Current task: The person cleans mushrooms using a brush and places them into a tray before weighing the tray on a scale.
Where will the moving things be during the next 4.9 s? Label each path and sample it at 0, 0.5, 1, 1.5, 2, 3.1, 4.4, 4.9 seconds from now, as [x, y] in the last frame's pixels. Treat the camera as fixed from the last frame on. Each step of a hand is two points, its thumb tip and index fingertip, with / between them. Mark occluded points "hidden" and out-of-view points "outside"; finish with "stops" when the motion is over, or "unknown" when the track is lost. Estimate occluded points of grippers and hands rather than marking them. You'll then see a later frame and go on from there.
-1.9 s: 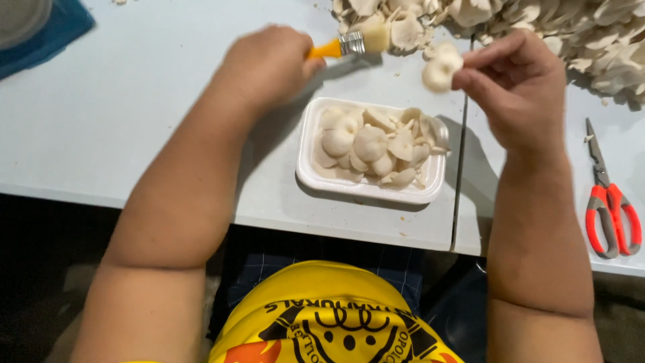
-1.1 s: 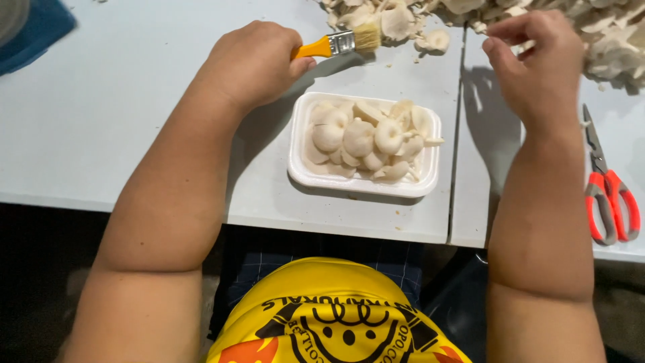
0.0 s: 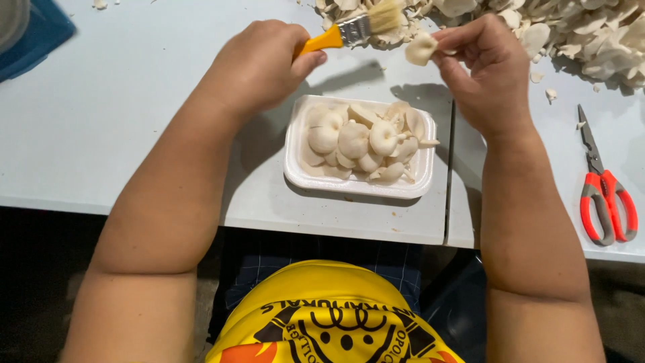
yellow-handled brush: [339, 35] [325, 35] [328, 42] [327, 44] [331, 46] [362, 55] [332, 40] [332, 46]
small oyster mushroom: [421, 49] [409, 112] [440, 153] [415, 167] [413, 167] [413, 167] hidden hidden
small round long-stemmed mushroom: hidden hidden hidden hidden hidden [418, 46] [401, 162] [403, 164]
left hand: [323, 59]/[297, 70] [306, 55]/[280, 69] [309, 60]/[284, 72] [307, 61]/[282, 75] [312, 65]/[285, 77] [341, 74]/[314, 89] [315, 59]/[285, 71] [317, 63]/[282, 77]
right hand: [433, 52]/[445, 47] [426, 116]/[440, 103] [457, 145]/[460, 151] [434, 166]/[420, 166] [527, 35]/[529, 25] [428, 53]/[439, 34] [426, 163]/[414, 153] [475, 103]/[469, 93]

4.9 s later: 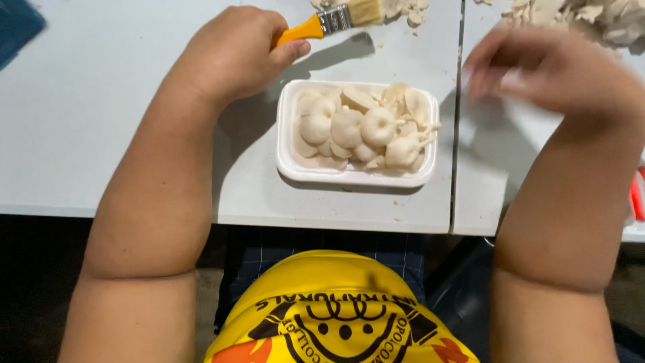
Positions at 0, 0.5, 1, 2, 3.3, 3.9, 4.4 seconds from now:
yellow-handled brush: [319, 24] [319, 25] [330, 26] [332, 21] [317, 28] [325, 38] [309, 37]
small oyster mushroom: hidden hidden outside [432, 50] [405, 136] stops
left hand: [304, 44]/[268, 63] [303, 45]/[267, 63] [312, 46]/[279, 61] [315, 43]/[287, 54] [300, 46]/[271, 62] [307, 58]/[271, 75] [292, 54]/[252, 71]
right hand: [479, 80]/[472, 69] outside/[557, 12] outside [439, 48]/[429, 44] outside outside outside

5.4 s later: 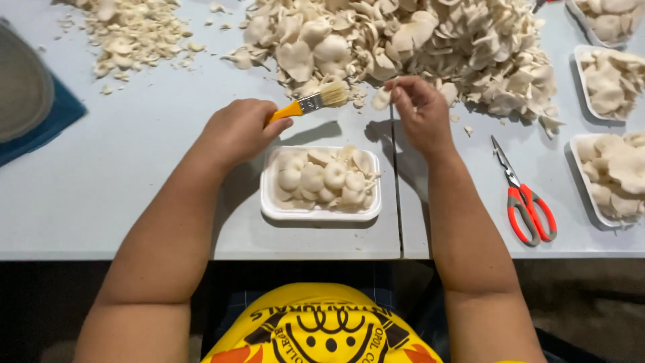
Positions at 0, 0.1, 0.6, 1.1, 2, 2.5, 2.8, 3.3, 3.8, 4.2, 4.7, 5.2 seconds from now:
yellow-handled brush: [299, 107] [299, 104] [295, 106] [277, 94] [273, 97] [272, 90] [283, 91] [296, 101] [304, 104] [284, 97] [308, 112] [298, 100]
small thin-stemmed mushroom: [381, 99] [369, 102] [361, 105] [349, 153] [346, 168] stops
large lobed oyster mushroom: [332, 53] [332, 53] [332, 53] [332, 53] [332, 53] [332, 53] [359, 71] [359, 99] [375, 94] [370, 101] [347, 102] [348, 110]
left hand: [286, 123]/[269, 131] [289, 122]/[274, 128] [288, 121]/[276, 126] [266, 110]/[244, 125] [260, 111]/[248, 123] [261, 106]/[242, 122] [272, 106]/[251, 122] [288, 116]/[263, 131] [294, 120]/[271, 133] [274, 114]/[257, 126] [292, 123]/[276, 129] [289, 114]/[271, 126]
right hand: [396, 89]/[391, 85] [386, 94]/[382, 86] [377, 105]/[379, 94] [358, 150]/[364, 142] [367, 141]/[367, 130] [346, 67]/[347, 57] [376, 74]/[384, 71] [383, 92]/[385, 91] [376, 92]/[375, 83] [373, 104]/[365, 93] [360, 118]/[343, 97] [358, 123]/[341, 105]

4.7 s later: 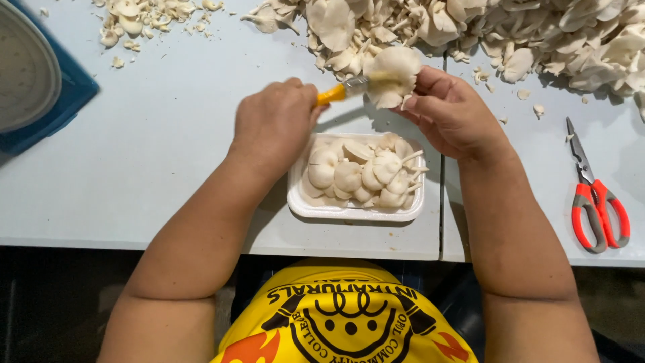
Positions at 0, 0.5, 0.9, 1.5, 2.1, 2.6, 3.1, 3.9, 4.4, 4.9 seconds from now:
yellow-handled brush: [344, 90] [333, 75] [340, 81] [301, 52] [311, 61] [307, 60] [302, 62] [294, 59] [282, 49] [312, 54]
large lobed oyster mushroom: [392, 77] [391, 88] [397, 80] [418, 69] [366, 150] [338, 166] [341, 164] [348, 161] stops
broad flat oyster mushroom: [332, 22] [332, 22] [332, 22] [332, 22] [332, 22] [332, 22] [332, 22] [332, 22] [339, 20] [414, 20]
left hand: [324, 103]/[305, 109] [322, 94]/[301, 106] [325, 99]/[305, 112] [289, 74]/[268, 89] [298, 81]/[281, 91] [295, 80]/[278, 87] [289, 81]/[271, 95] [282, 78]/[258, 99] [271, 70]/[248, 90] [300, 77]/[275, 94]
right hand: [408, 103]/[388, 72] [408, 111]/[386, 85] [416, 103]/[398, 64] [437, 89]/[429, 40] [385, 170]/[381, 153] [356, 196]/[343, 166] [372, 194]/[362, 159] [442, 60]/[443, 49] [359, 28]/outside [408, 29]/[408, 21]

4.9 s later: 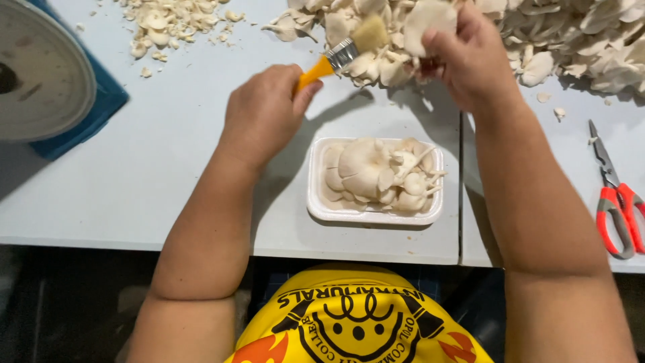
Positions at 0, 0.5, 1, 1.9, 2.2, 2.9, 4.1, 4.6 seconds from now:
yellow-handled brush: [329, 63] [338, 87] [347, 88] [343, 76] [354, 96] [377, 108] [353, 86] [365, 107]
broad flat oyster mushroom: [429, 27] [416, 62] [406, 75] [409, 72] [402, 84] [423, 83] [402, 188] [402, 188]
left hand: [317, 85]/[292, 102] [327, 103]/[307, 117] [330, 103]/[308, 113] [331, 99]/[309, 115] [339, 111]/[316, 120] [357, 123]/[336, 129] [334, 104]/[312, 116] [365, 133]/[326, 137]
right hand: [424, 37]/[423, 29] [427, 74]/[426, 67] [420, 85]/[415, 85] [422, 91]/[411, 69] [423, 94]/[412, 71] [448, 99]/[452, 80] [429, 174]/[421, 164] [395, 170]/[389, 146]

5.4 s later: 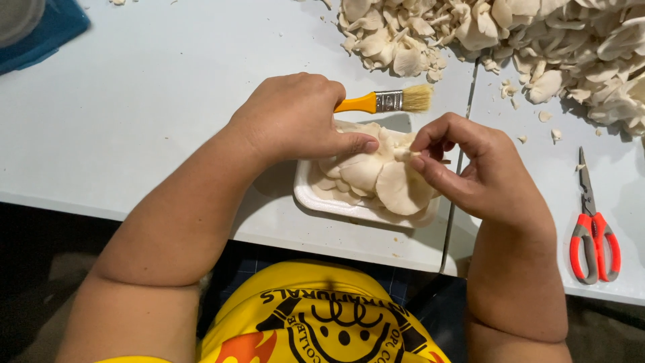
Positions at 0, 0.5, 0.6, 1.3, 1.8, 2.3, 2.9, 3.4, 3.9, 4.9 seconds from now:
yellow-handled brush: [375, 102] [365, 86] [351, 74] [349, 77] [353, 71] [387, 82] [374, 80] [359, 59] [354, 68] [393, 102]
small mushroom stem piece: [405, 154] [500, 122] hidden hidden hidden hidden hidden hidden hidden hidden
small oval mushroom: hidden hidden hidden hidden outside [447, 93] [452, 91] [464, 86] [462, 90] [445, 107]
left hand: [377, 146]/[327, 123] [375, 118]/[315, 111] [365, 105]/[308, 104] [346, 90]/[307, 104] [344, 86]/[310, 97] [370, 104]/[332, 109] [358, 104]/[327, 105] [346, 87]/[314, 94] [343, 86]/[307, 98] [379, 121]/[339, 130]
right hand: [413, 161]/[416, 154] [497, 125]/[502, 121] [496, 108]/[503, 116] outside outside [469, 85]/[459, 75] [480, 90]/[474, 74] [496, 88]/[489, 70] [490, 91]/[482, 74] [468, 102]/[465, 86]

